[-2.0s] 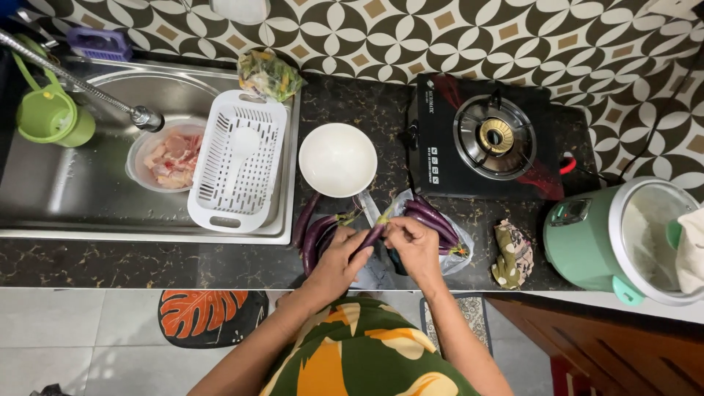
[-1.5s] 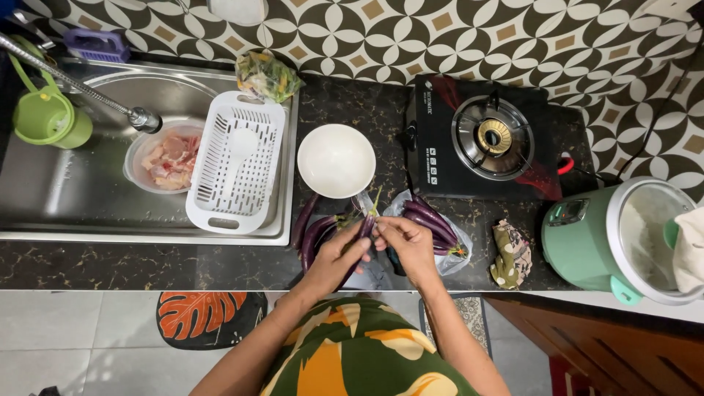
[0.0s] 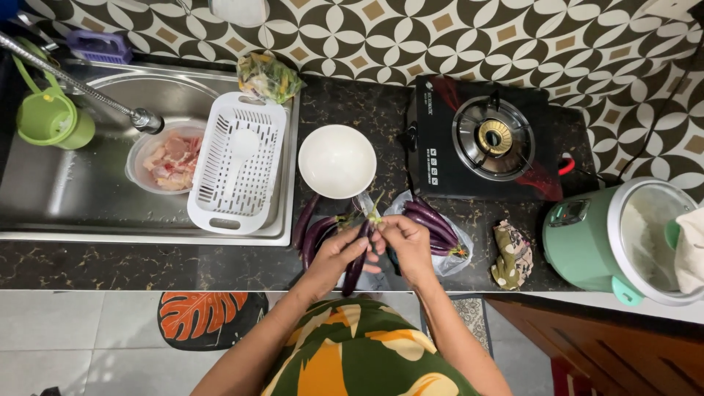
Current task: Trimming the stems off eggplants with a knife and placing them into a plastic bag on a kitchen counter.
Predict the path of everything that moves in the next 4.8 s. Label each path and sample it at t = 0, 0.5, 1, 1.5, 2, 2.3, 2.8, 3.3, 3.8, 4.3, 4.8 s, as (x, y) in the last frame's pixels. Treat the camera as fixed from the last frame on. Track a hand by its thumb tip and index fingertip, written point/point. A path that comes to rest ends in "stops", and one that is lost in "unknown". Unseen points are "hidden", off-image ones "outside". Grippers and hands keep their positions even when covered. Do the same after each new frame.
curved purple eggplant: (356, 262) (353, 261) (328, 251) (338, 255) stops
tied bunch of eggplants: (433, 227) (433, 227) (433, 227) (433, 227) (426, 224) (427, 223) (427, 224) (434, 225) (431, 226) (432, 227) (436, 244)
left hand: (368, 239)/(372, 221) (356, 233)/(364, 222) (322, 228)/(319, 208) (314, 229)/(309, 209) (331, 249)/(322, 207) (321, 230)/(321, 211) (327, 246)/(322, 206) (332, 246)/(314, 210) (340, 262)/(321, 213) (377, 240)/(375, 218) (422, 252)/(449, 223)
right hand: (379, 227)/(374, 224) (377, 234)/(377, 227) (403, 233)/(400, 230) (385, 252)/(384, 246) (430, 251)/(449, 226) (435, 249)/(446, 224) (435, 248)/(450, 224) (433, 257)/(451, 231) (446, 252)/(461, 235) (458, 243)/(469, 227) (454, 262)/(466, 238)

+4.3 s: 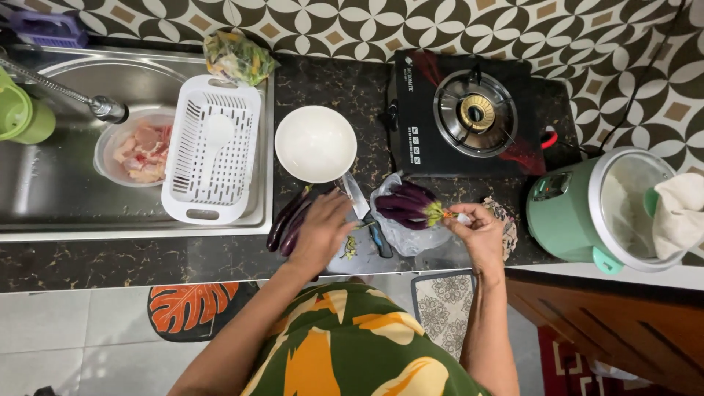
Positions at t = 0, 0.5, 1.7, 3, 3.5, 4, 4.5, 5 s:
tied bunch of eggplants: (408, 207) (414, 224) (407, 200) (411, 223) (402, 240) (406, 241) (406, 253) (395, 268)
left hand: (358, 223)/(354, 201) (405, 234)/(431, 202) (401, 219)/(435, 205) (419, 200)/(417, 180) (413, 214)/(405, 214) (409, 220)/(407, 212) (408, 241)/(403, 240) (387, 252)/(392, 237)
right hand: (439, 222)/(451, 205) (436, 242)/(448, 217) (471, 236)/(477, 231) (413, 221)/(430, 189) (415, 231)/(409, 215) (431, 233)/(420, 225) (415, 248)/(411, 240) (407, 265)/(395, 275)

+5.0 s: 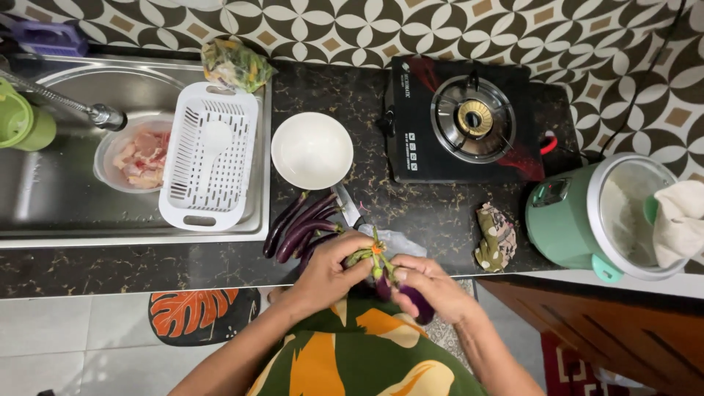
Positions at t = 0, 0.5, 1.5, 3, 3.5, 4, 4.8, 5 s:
tied bunch of eggplants: (380, 279) (350, 263) (288, 283) (288, 284) (263, 253) (334, 258) (370, 257) (369, 261)
long-stemmed purple eggplant: (412, 300) (387, 253) (418, 292) (348, 197) stops
small purple eggplant: hidden hidden hidden (354, 287) (346, 226) (351, 222) (359, 217) (359, 217)
left hand: (375, 261)/(380, 246) (353, 241)/(365, 214) (293, 233)/(304, 220) (268, 226)/(286, 229) (257, 191)/(268, 202) (359, 222)/(336, 195) (369, 247)/(369, 229) (369, 242)/(374, 230)
right hand: (396, 274)/(385, 284) (373, 250)/(363, 247) (395, 243)/(395, 271) (336, 268)/(328, 291) (345, 224)/(349, 213) (340, 248)/(340, 224) (390, 236)/(380, 222) (380, 237)/(377, 220)

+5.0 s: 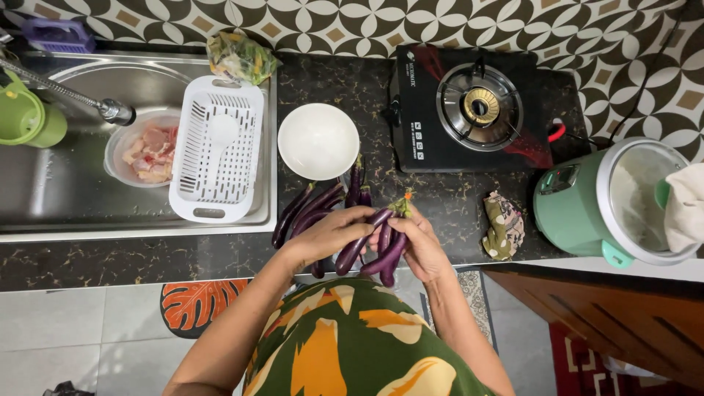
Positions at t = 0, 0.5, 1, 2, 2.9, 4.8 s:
tied bunch of eggplants: (377, 245) (406, 257) (419, 267) (452, 291) (431, 252) (199, 256)
translucent plastic bag: (406, 282) (406, 282) (406, 282) (406, 282) (476, 211) outside
slender purple eggplant: hidden hidden hidden (371, 207) (355, 202) hidden
left hand: (377, 226)/(382, 215) (405, 251)/(399, 240) (419, 263)/(409, 257) (386, 217)/(379, 198) (420, 258)/(438, 235) (175, 246)/(182, 249)
right hand: (388, 222)/(385, 206) (415, 218)/(409, 233) (438, 226)/(428, 240) (480, 246)/(467, 253) (442, 224)/(435, 226) (264, 231)/(266, 190)

